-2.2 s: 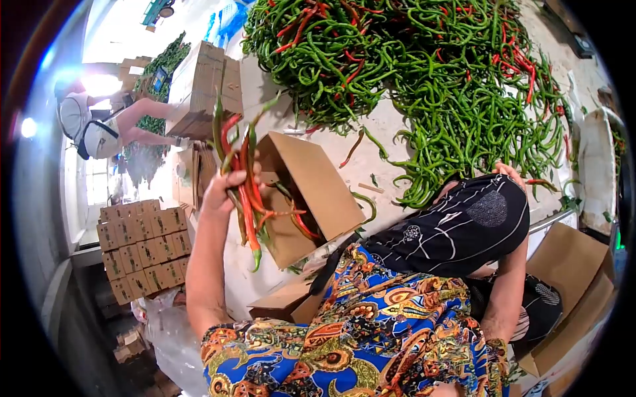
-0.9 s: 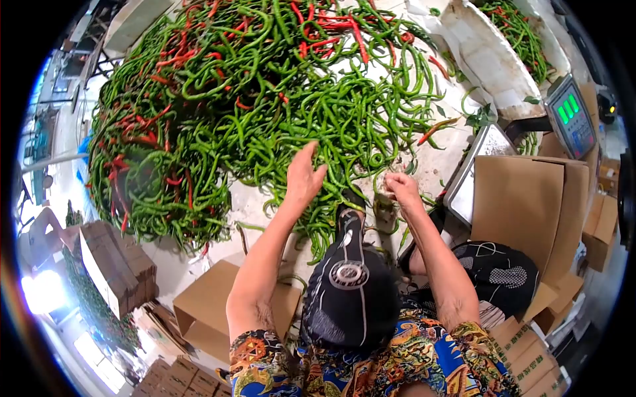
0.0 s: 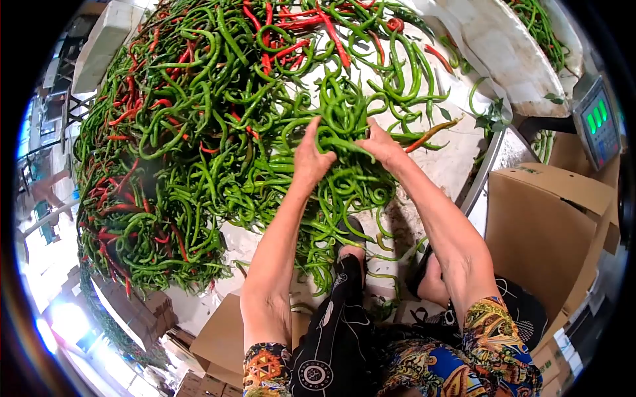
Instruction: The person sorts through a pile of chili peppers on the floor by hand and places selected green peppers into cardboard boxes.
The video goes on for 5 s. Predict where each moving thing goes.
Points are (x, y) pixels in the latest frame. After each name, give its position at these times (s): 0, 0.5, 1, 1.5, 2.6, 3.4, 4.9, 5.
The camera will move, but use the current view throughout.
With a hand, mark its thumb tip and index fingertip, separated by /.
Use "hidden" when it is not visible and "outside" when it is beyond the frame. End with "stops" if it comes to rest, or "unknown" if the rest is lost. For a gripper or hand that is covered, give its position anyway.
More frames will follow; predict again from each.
bunch of green chili peppers: (343, 129) (320, 186) (319, 196) (322, 194) (321, 235) outside outside outside
left hand: (331, 153)/(316, 116) (307, 212)/(285, 178) (312, 213)/(304, 188) (296, 216)/(295, 205) (320, 244)/(305, 187) outside outside/(389, 378) outside/(377, 365)
right hand: (349, 143)/(355, 122) (353, 187)/(349, 174) (352, 197)/(343, 170) (357, 206)/(352, 195) (330, 298)/(331, 260) (462, 372)/(450, 329) (579, 260)/(539, 244) (560, 306)/(504, 292)

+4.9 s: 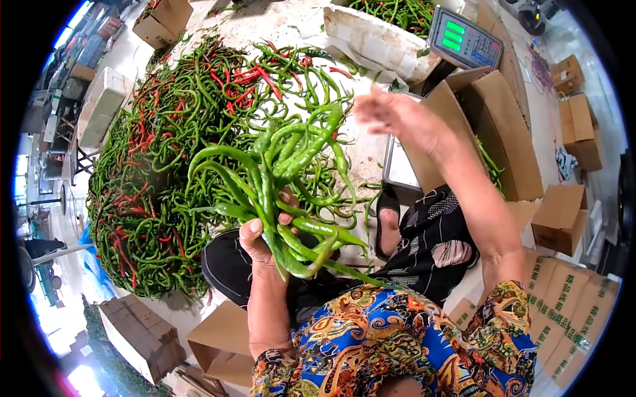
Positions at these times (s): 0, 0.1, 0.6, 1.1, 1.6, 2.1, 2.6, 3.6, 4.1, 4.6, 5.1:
bunch of green chili peppers: (270, 203) (272, 203) (289, 216) (274, 224) (282, 226) (295, 224) (302, 212) (298, 211) (295, 213) (301, 207) (299, 204)
few curled green chili peppers: (316, 134) (319, 139) (361, 70) (495, 89) hidden hidden hidden hidden hidden hidden hidden
few long green chili peppers: hidden hidden hidden hidden hidden (333, 174) (397, 121) (494, 160) hidden hidden hidden
small green chili pepper: hidden hidden hidden hidden hidden hidden hidden hidden (318, 243) (326, 214) (457, 7)
left hand: (255, 223)/(278, 187) (257, 229)/(265, 172) (276, 243)/(282, 189) (252, 247)/(270, 180) (255, 243)/(293, 180) (273, 234)/(306, 182) (282, 221)/(291, 178) (280, 209)/(292, 167) (278, 199)/(295, 178) (300, 196)/(312, 186) (286, 197)/(300, 187)
right hand: (376, 84)/(356, 103) (359, 100)/(336, 127) (385, 52)/(363, 47) (506, 61)/(499, 57) (378, 192)/(359, 119) (337, 158)/(331, 163) (411, 96)/(398, 100) (496, 145)/(510, 124) (325, 266)/(330, 237) (330, 232)/(334, 228) (454, 31)/(438, 26)

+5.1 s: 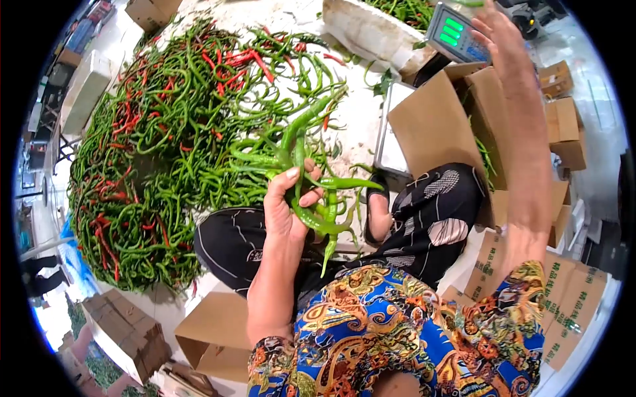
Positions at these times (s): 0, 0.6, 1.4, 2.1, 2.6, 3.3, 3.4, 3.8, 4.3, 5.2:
bunch of green chili peppers: (303, 179) (290, 182) (295, 187) (299, 183) (291, 170) (276, 152) (284, 149) (299, 148) (345, 167) (453, 147)
handful of curved green chili peppers: hidden hidden hidden (324, 226) (340, 226) (424, 200) (459, 178) (499, 150) hidden hidden
left hand: (291, 170)/(304, 161) (272, 181)/(271, 153) (275, 193)/(278, 136) (286, 187)/(291, 137) (292, 177)/(281, 144) (271, 162)/(271, 134) (280, 162)/(280, 143) (292, 168)/(292, 143) (344, 176)/(347, 147) (384, 207)/(382, 165)
right hand: (466, 24)/(449, 18) (390, 193)/(384, 199) (351, 240)/(343, 237) (345, 201)/(330, 195) (351, 223)/(358, 225) (447, 190)/(447, 188) (486, 170)/(483, 171) (515, 150)/(514, 148) (413, 171)/(400, 156) (444, 135)/(437, 137)

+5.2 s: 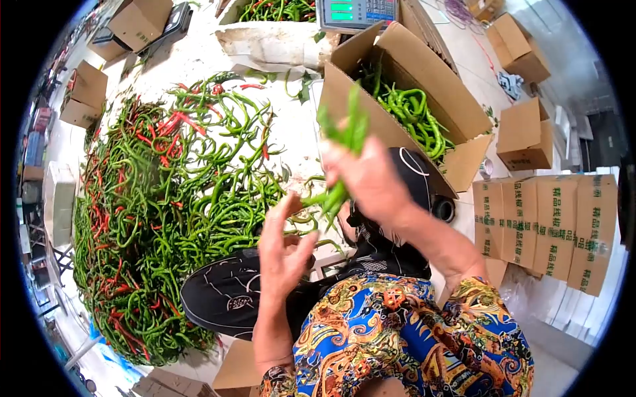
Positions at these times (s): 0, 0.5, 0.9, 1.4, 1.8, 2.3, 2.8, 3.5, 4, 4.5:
bunch of long green chili peppers: hidden hidden (209, 194) (216, 188) (222, 174) (201, 175) (193, 204) (228, 196) (201, 192) (197, 183)
thin green chili pepper: hidden hidden hidden (281, 189) (275, 170) (260, 150) (246, 143) hidden hidden hidden
few slender green chili peppers: hidden hidden hidden hidden hidden hidden hidden (224, 176) (226, 181) (262, 156)
left hand: (312, 232)/(292, 195) (164, 278)/(155, 256) (222, 247)/(215, 239) (222, 200)/(215, 197) (231, 183)/(223, 182) (211, 182)/(216, 183) (205, 212)/(204, 211) (229, 205)/(227, 198) (196, 207)/(196, 200) (193, 196)/(189, 186)
right hand: (326, 143)/(325, 146) (372, 107)/(371, 82) (276, 241)/(279, 234) (289, 199)/(292, 191) (278, 190)/(284, 187) (256, 160)/(258, 162) (244, 152)/(248, 151) (236, 181)/(230, 175) (238, 182)/(233, 177) (272, 164)/(274, 160)

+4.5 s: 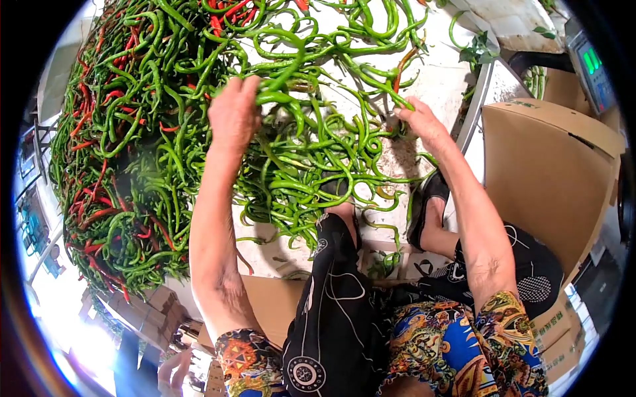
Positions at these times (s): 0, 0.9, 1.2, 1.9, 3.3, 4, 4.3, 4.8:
open cardboard box of green peppers: (552, 179) (552, 179) (552, 179) (552, 179) (552, 179) (552, 179) (552, 179) (570, 213)
bunch of long green chili peppers: (276, 89) (318, 121) (287, 141) (318, 170) (604, 212) (600, 246) (597, 237) (597, 237)
few slender green chili peppers: (386, 91) (351, 112) (370, 104) hidden hidden hidden hidden hidden
left hand: (253, 103)/(253, 85) (306, 141)/(302, 121) (300, 147)/(298, 128) (333, 243)/(366, 175) unknown
right hand: (397, 113)/(398, 106) (348, 138)/(356, 137) (359, 132)/(353, 123) (499, 279)/(493, 240) (540, 324)/(553, 314) (569, 342)/(579, 305) (561, 343)/(569, 329) (528, 365)/(534, 359)

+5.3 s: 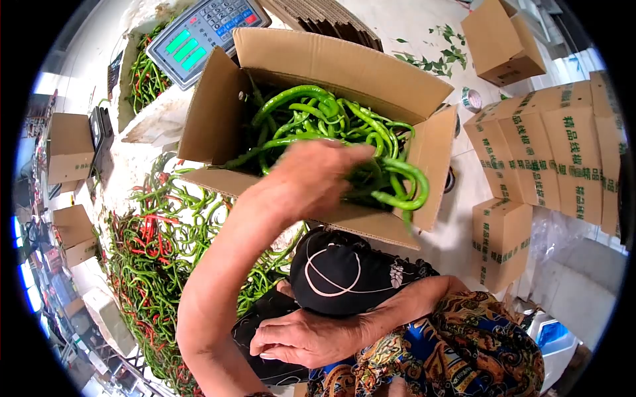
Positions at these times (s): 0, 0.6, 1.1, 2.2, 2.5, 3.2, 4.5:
open cardboard box of green peppers: (323, 134) (335, 112) (335, 147) (291, 165) (284, 165) stops
long green chili pepper: hidden hidden hidden (326, 196) (326, 196) (290, 190) (280, 346)
left hand: (339, 177)/(363, 154) (312, 174)/(313, 172) (309, 212)/(314, 207) (262, 249)/(261, 239) (273, 252)/(266, 227) (244, 189)/(238, 188) (212, 350)/(222, 342)
right hand: (268, 356)/(264, 350) (269, 371)/(267, 364) (275, 375)/(270, 369) (277, 381)/(276, 372) (278, 383)/(274, 374) (276, 379)/(273, 373) (248, 352)/(232, 352)

